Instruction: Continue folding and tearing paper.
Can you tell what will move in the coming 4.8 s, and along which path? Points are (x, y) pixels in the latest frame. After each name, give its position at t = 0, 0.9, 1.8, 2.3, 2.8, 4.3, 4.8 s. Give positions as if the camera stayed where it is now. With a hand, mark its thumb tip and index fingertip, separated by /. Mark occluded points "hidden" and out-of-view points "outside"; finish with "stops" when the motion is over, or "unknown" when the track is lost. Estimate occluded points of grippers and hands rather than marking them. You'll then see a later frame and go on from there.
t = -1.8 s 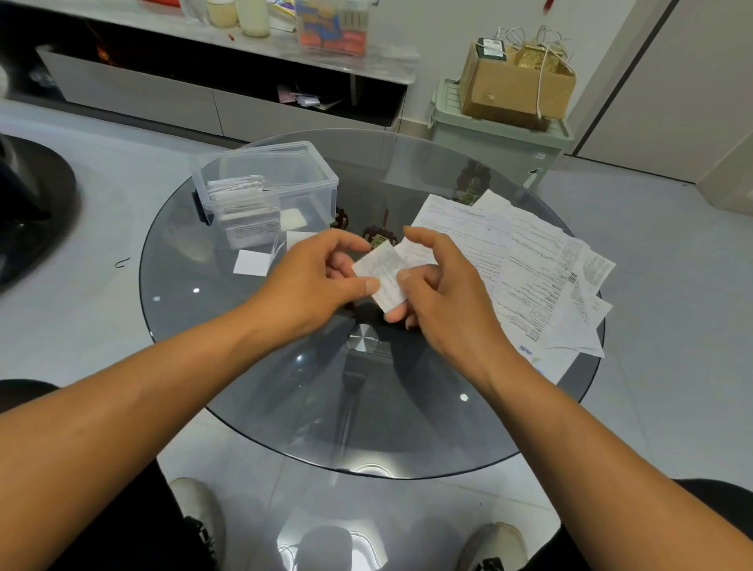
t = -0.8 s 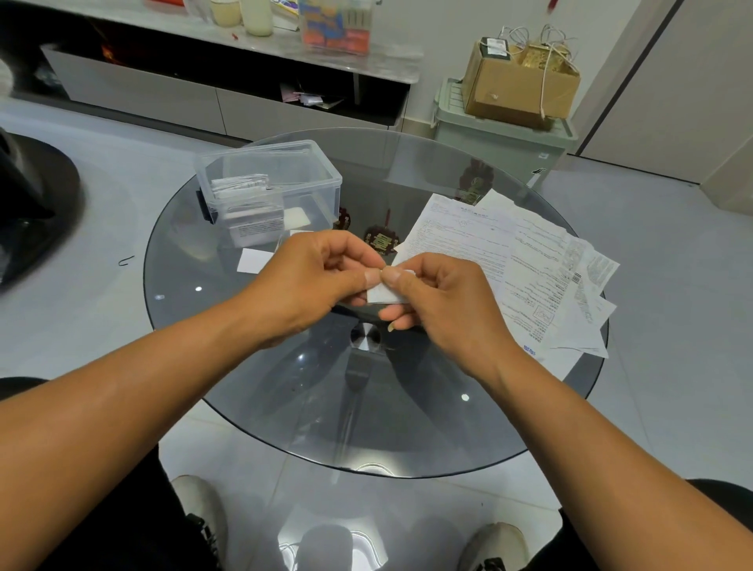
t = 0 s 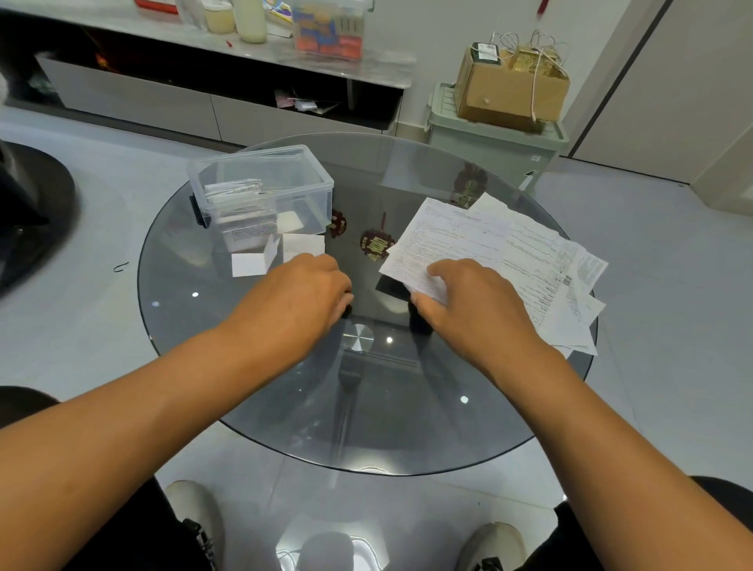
pale pink printed sheet: (441, 245) (446, 243) (410, 287) (389, 289) (381, 284) (380, 286) (362, 282)
left hand: (340, 286)/(339, 297) (370, 303)/(389, 249) (385, 322)/(381, 271) (357, 305)/(342, 255) (364, 313)/(374, 289) (361, 291)/(366, 277) (352, 298)/(372, 234)
right hand: (418, 292)/(434, 282) (415, 284)/(414, 294) (449, 300)/(447, 303) (421, 280)/(444, 274) (413, 288)/(431, 290) (410, 265)/(438, 285) (392, 287)/(372, 283)

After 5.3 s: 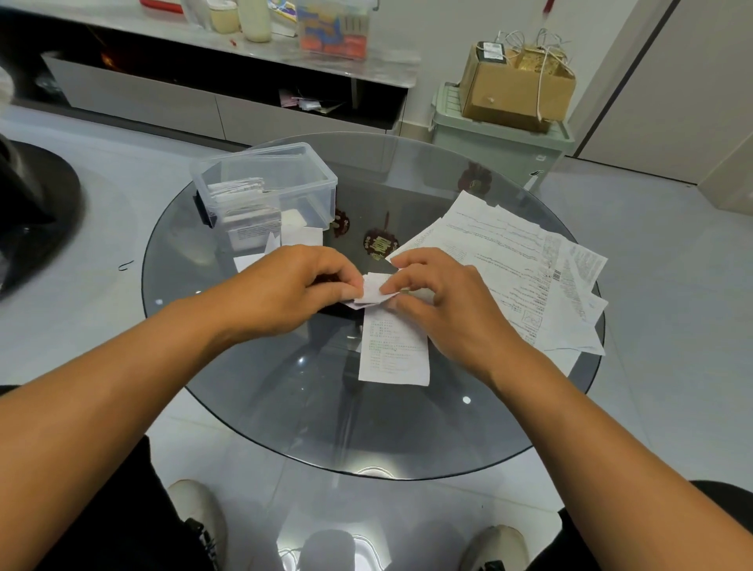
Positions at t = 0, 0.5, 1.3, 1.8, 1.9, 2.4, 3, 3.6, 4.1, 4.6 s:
pale pink printed sheet: (372, 290) (360, 295) (342, 263) (315, 266) (310, 266) (283, 269) stops
white receipt with green logo: (394, 345) (394, 345) (394, 345) (396, 336) (398, 336) (405, 337) (384, 333) (365, 320) (370, 304) (364, 307)
left hand: (356, 289)/(362, 293) (348, 294)/(349, 237) (328, 254)/(338, 239) (316, 276)/(336, 272) (348, 295)/(365, 284) (387, 337)/(392, 300) (381, 331)/(397, 301) (352, 321)/(378, 319) (350, 320)/(373, 322) (366, 323)/(348, 303)
right hand: (389, 297)/(383, 291) (375, 298)/(367, 289) (389, 265)/(383, 253) (423, 298)/(409, 290) (436, 292)/(419, 277) (436, 278)/(434, 257) (403, 333)/(393, 312) (393, 335)/(388, 327) (379, 313)/(387, 323) (372, 314)/(394, 276)

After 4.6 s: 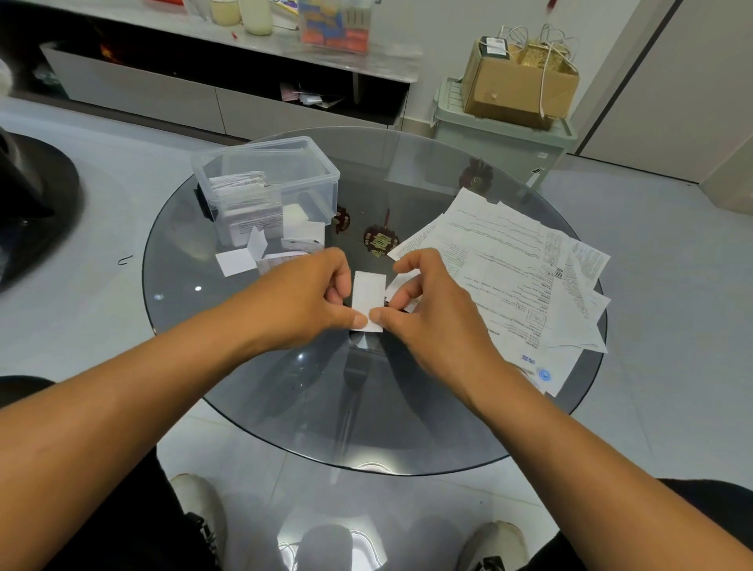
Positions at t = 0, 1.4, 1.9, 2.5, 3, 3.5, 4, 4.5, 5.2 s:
pale pink printed sheet: (280, 261) (280, 261) (280, 261) hidden hidden (286, 267) (338, 294) (354, 270) hidden
white receipt with green logo: (368, 301) (368, 329) (364, 355) (377, 286) (371, 281) (383, 288) (353, 275) (359, 272) (368, 275)
left hand: (368, 318)/(350, 298) (376, 322)/(395, 308) (375, 353)/(365, 326) (367, 291)/(367, 285) (364, 292)/(362, 259) (295, 282)/(283, 252) (341, 293)/(346, 277) (350, 276)/(351, 274) (315, 263)/(313, 243)
right hand: (374, 310)/(396, 271) (368, 357)/(368, 331) (357, 356)/(371, 317) (384, 286)/(395, 278) (388, 276)/(382, 256) (387, 279)/(385, 284) (364, 280)/(367, 286) (366, 283)/(382, 263) (379, 277)/(379, 280)

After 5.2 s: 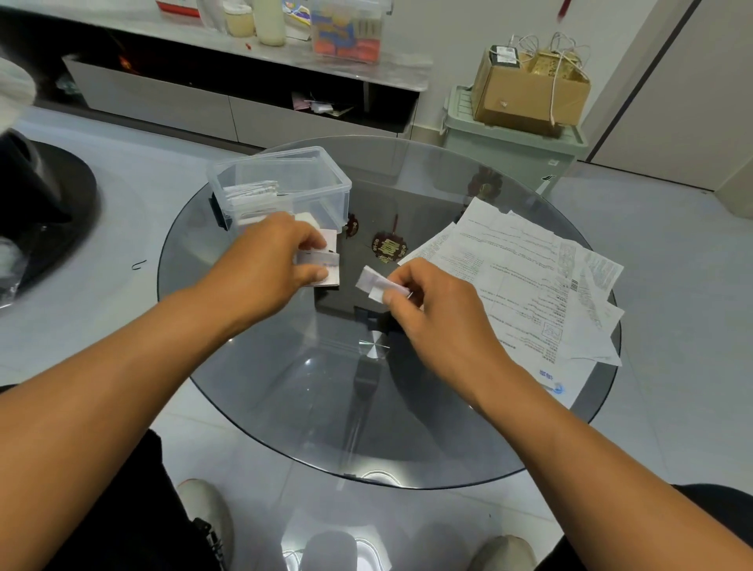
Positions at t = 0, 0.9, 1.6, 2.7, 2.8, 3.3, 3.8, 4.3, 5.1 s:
small folded white paper: (318, 261) (387, 266) hidden hidden hidden hidden hidden hidden hidden
white receipt with green logo: (379, 285) (386, 272) (377, 295) (393, 270) (391, 289) (380, 292) stops
folded white paper square: (326, 239) (326, 239) (323, 245) (364, 285) (367, 280) hidden hidden hidden hidden
creased white paper slip: (250, 266) (250, 266) (250, 266) (250, 266) (250, 266) (250, 266) hidden hidden (326, 297)
left hand: (326, 272)/(324, 252) (383, 275)/(403, 286) (323, 254)/(329, 218) (359, 280)/(363, 274) (357, 287)/(368, 278) (376, 304)/(372, 296) (321, 262)/(281, 235) (269, 257)/(257, 267) (322, 293)/(302, 265)
right hand: (389, 287)/(389, 290) (396, 273)/(397, 283) (383, 295)/(379, 297) (393, 273)/(393, 276) (390, 291)/(390, 291) (379, 301)/(380, 258) (379, 293)/(384, 296) (382, 295)/(383, 294) (377, 292)/(378, 286)

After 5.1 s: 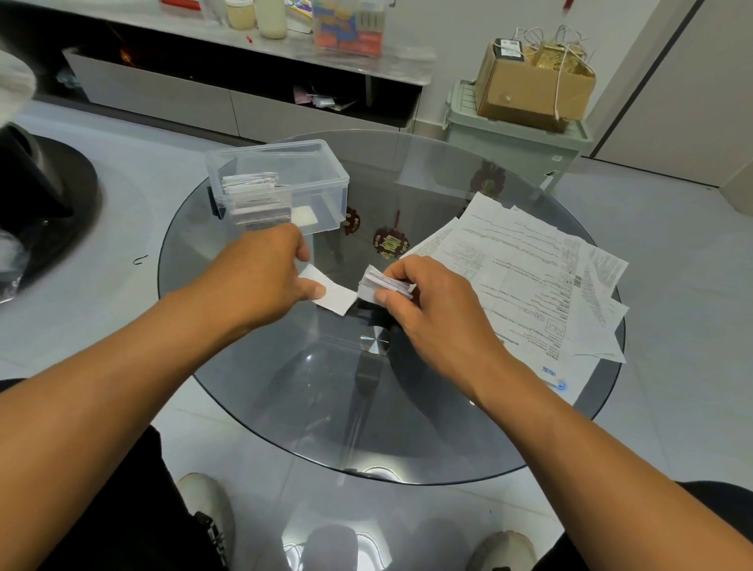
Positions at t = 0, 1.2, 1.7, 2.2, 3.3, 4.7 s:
white receipt with green logo: (384, 285) (397, 273) (417, 263) (424, 254) (376, 297) (383, 288)
creased white paper slip: (327, 291) (382, 324) (387, 325) (373, 297) (362, 318) hidden
left hand: (324, 287)/(303, 260) (364, 308)/(362, 287) (387, 325)/(369, 312) (369, 300)/(367, 299) (364, 310)/(355, 303) (385, 309)/(396, 278)
right hand: (379, 287)/(380, 280) (396, 271)/(403, 275) (421, 259)/(420, 263) (430, 251)/(428, 257) (380, 292)/(382, 305) (381, 296)/(378, 279)

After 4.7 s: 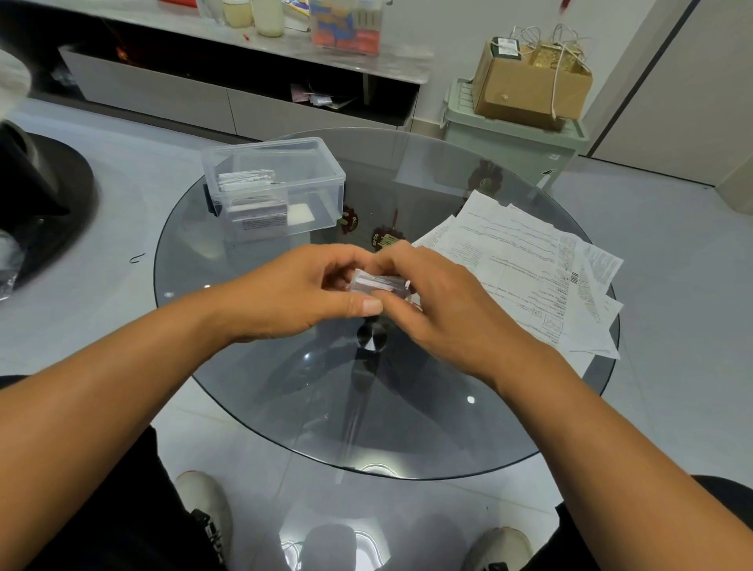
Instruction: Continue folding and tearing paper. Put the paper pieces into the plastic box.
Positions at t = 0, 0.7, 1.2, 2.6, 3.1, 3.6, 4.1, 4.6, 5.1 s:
clear plastic box: (274, 188) (274, 188) (278, 189) (333, 258) (322, 274) (308, 271) (308, 233) (294, 189) (294, 188)
white receipt with green logo: (379, 286) (370, 294) (372, 286) (357, 205) (335, 231) (317, 252) (302, 235) hidden hidden
left hand: (381, 307)/(392, 277) (368, 316)/(360, 295) (271, 199)/(268, 167) (331, 307)/(332, 263) (296, 286)/(319, 270) (289, 282)/(279, 257) (283, 254)/(259, 244) (272, 213)/(284, 175) (399, 324)/(414, 264)
right hand: (377, 295)/(374, 278) (374, 301)/(369, 292) (376, 282)/(384, 295) (366, 208)/(361, 210) (333, 237)/(335, 242) (322, 235)/(314, 244) (380, 149)/(365, 163) (421, 308)/(437, 272) (424, 320)/(418, 274)

